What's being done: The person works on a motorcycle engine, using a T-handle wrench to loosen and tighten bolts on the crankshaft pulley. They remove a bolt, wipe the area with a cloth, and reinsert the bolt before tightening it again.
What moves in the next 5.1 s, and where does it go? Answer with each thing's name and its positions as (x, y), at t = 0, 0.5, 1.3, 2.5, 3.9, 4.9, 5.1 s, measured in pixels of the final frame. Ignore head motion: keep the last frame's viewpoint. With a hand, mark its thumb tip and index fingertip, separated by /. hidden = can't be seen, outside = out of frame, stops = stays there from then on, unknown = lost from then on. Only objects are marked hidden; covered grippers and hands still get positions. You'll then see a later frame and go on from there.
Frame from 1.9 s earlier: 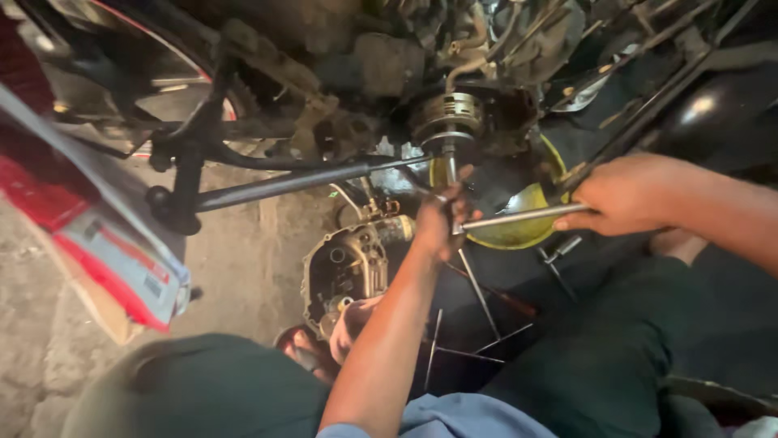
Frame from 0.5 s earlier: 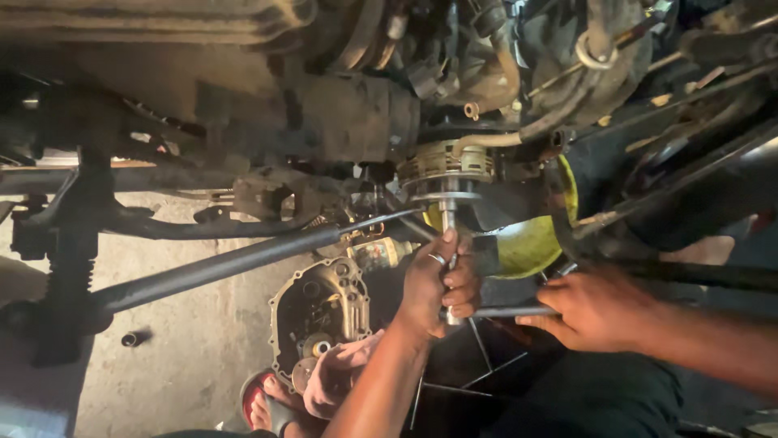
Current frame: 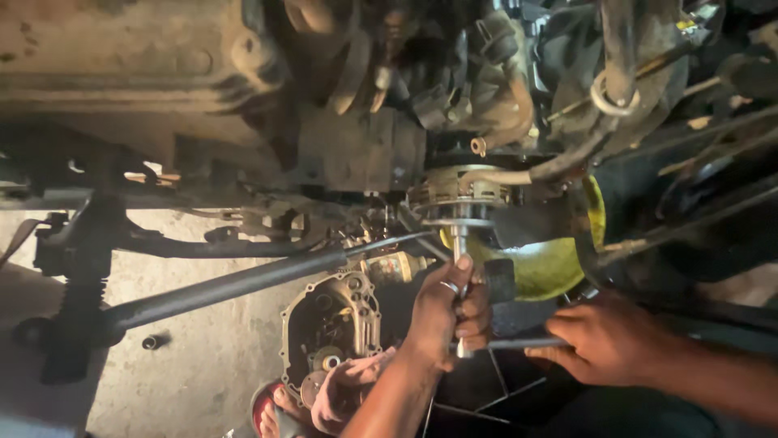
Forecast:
T-handle socket wrench: (474, 346) (484, 327) (486, 307) (484, 309) (469, 350) (471, 370) (471, 370)
long metal pipe: (225, 287) (225, 287) (225, 287) (260, 254) (239, 253) stops
clutch holder tool with round plate: (455, 224) (455, 224) (455, 224) (463, 184) (456, 211) (488, 380) (514, 381)
left hand: (461, 260)/(470, 286) (475, 240)/(484, 265) (470, 219)/(474, 241) (304, 211)/(314, 202) (453, 199)/(424, 164) (457, 381)/(463, 365) (436, 423)/(454, 395)
right hand: (537, 363)/(563, 345) (545, 341)/(558, 322) (507, 320)/(514, 277) (446, 292)/(451, 273) (442, 364)/(431, 328) (480, 373)/(467, 343) (484, 348)/(479, 323)

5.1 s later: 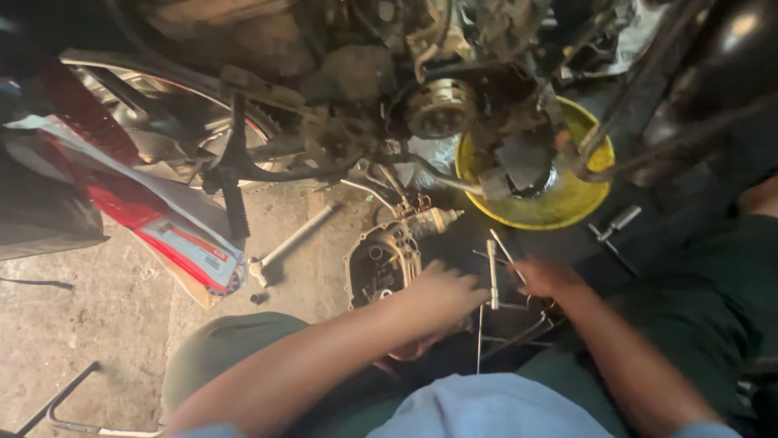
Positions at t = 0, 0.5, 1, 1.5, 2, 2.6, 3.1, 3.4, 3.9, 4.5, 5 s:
pink cloth: (413, 341) (417, 296) (421, 296) (411, 296) (410, 298) (412, 307) stops
left hand: (462, 328)/(474, 303) (417, 369)/(436, 331) (421, 367)/(439, 330) (426, 349)/(437, 332) (435, 355)/(442, 346) (424, 146)/(436, 120) (435, 141)/(436, 137) (435, 144)/(436, 139) (437, 137)/(434, 128) (441, 128)/(436, 119) (438, 127)/(434, 120)
right hand: (511, 287)/(504, 268) (455, 129)/(459, 114) (456, 149)/(473, 125) (432, 123)/(463, 120) (481, 132)/(469, 141) (475, 136)/(471, 116) (471, 139)/(473, 126) (465, 138)/(473, 126) (462, 138)/(474, 129) (459, 141)/(472, 123) (450, 300)/(450, 286)

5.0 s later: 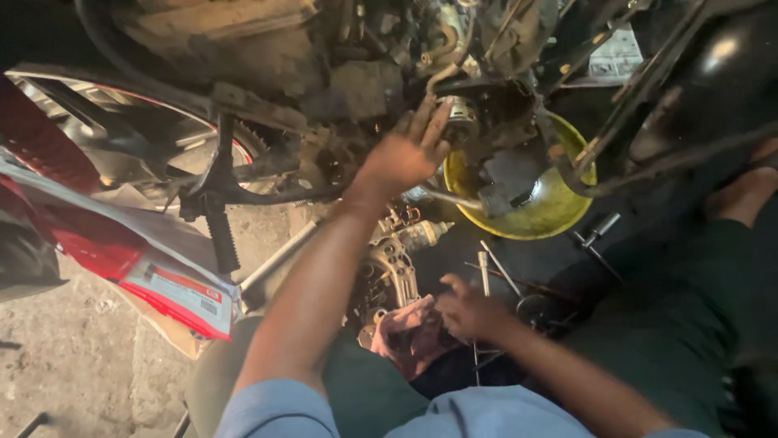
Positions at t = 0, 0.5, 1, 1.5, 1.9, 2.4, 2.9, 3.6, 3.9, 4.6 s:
pink cloth: (411, 335) (411, 335) (522, 310) (440, 364) (473, 382) (475, 384) (404, 417) (420, 383) (428, 367) (426, 317)
left hand: (434, 145)/(431, 138) (387, 298)/(389, 289) (440, 370)/(451, 374) (367, 362)/(361, 344) outside/(456, 433) (481, 411)/(467, 401) (384, 418)/(381, 398) (447, 396)/(417, 360) (422, 371)/(417, 344) (399, 334)/(408, 330)
right hand: (445, 320)/(445, 306) (433, 348)/(418, 322) (548, 326)/(494, 308) (432, 386)/(429, 368) (455, 371)/(457, 360) (540, 390)/(517, 363) (616, 278)/(627, 240) (443, 368)/(417, 346) (444, 381)/(428, 372) (449, 321)/(421, 316)

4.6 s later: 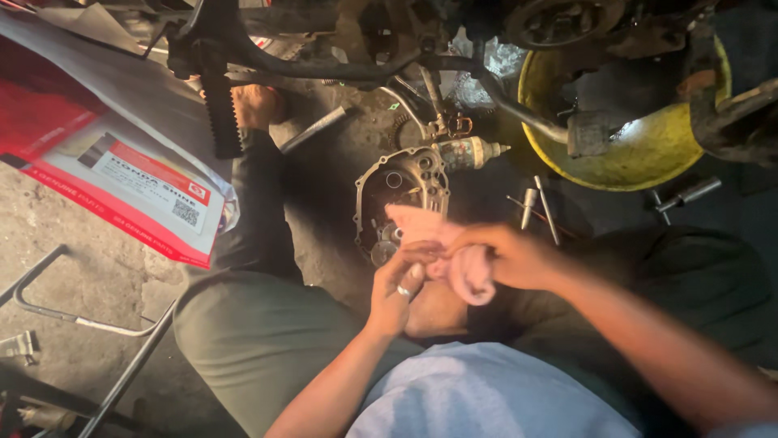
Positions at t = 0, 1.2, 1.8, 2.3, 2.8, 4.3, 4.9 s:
pink cloth: (452, 253) (418, 256) (418, 256) (535, 257) (529, 332) stops
metal engine side cover: (402, 197) (411, 201) (419, 210) (405, 209) stops
small clutch springs: hidden hidden hidden (557, 223) hidden (538, 261) (527, 257)
left hand: (419, 268)/(431, 264) (384, 226)/(381, 208) (390, 235)/(386, 221) (523, 340)/(536, 319) (338, 202)/(348, 214) (371, 230)/(373, 228) (387, 242)/(381, 244)
right hand: (478, 264)/(447, 251) (397, 206)/(387, 198) (411, 199)/(399, 187) (580, 233)/(556, 212) (710, 295)/(662, 293) (515, 232)/(516, 243) (507, 234)/(507, 240)

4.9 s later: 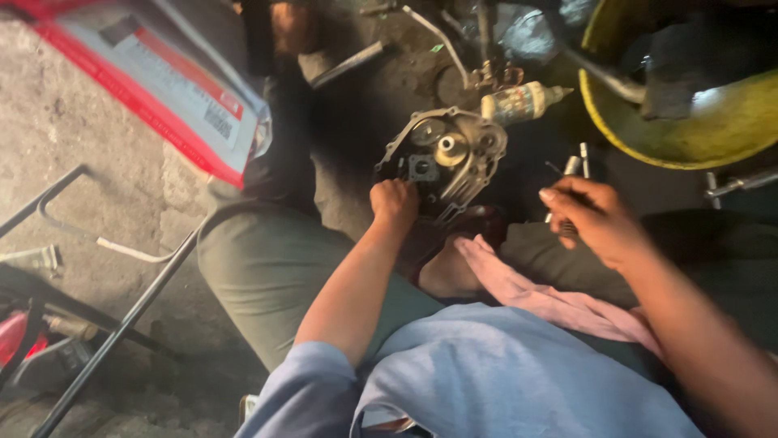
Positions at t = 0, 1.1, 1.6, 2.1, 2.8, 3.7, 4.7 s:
small clutch springs: (569, 224) (628, 62) (633, 45) (690, 34) (681, 27) (719, 30) (635, 25)
left hand: (413, 196)/(406, 197) outside outside outside (610, 1)/outside outside (541, 61)/(548, 36)
right hand: (551, 197)/(548, 204) (656, 19)/(639, 13) (635, 21)/(633, 2) (660, 14)/(686, 2) (651, 4)/outside (689, 17)/outside (624, 10)/outside

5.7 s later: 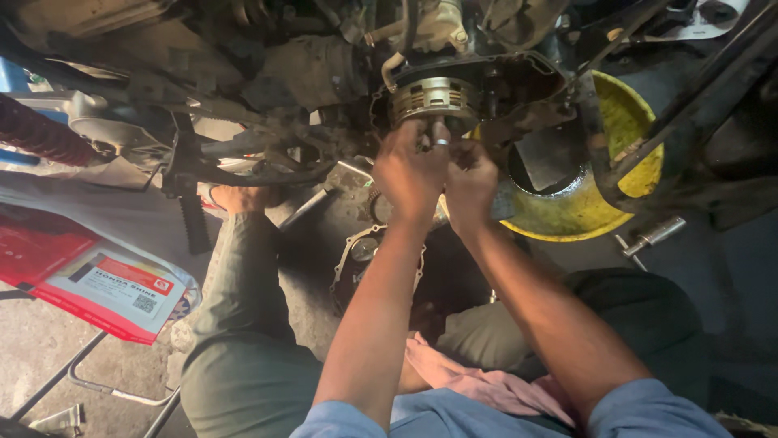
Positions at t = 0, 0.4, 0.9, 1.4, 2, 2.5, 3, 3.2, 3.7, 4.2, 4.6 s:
small clutch springs: (459, 152) (460, 154) (511, 155) (514, 154) (510, 154) (509, 154) hidden hidden hidden hidden hidden
left hand: (438, 124)/(422, 125) (439, 123)/(424, 126) (405, 179)/(401, 141) (417, 155)/(404, 137) (441, 140)/(419, 134) (435, 141)/(421, 136) (338, 332)/(339, 316) (348, 314)/(340, 299) (357, 300)/(349, 280) (349, 317)/(348, 316) (355, 310)/(356, 309)
right hand: (440, 154)/(446, 151) (443, 159)/(449, 144) (492, 156)/(521, 119) (497, 155)/(525, 119) (491, 154)/(505, 131) (495, 151)/(507, 132) (391, 263)/(388, 251) (384, 272)/(376, 267) (377, 278)/(370, 266) (377, 299)/(370, 295) (382, 281)/(376, 271)

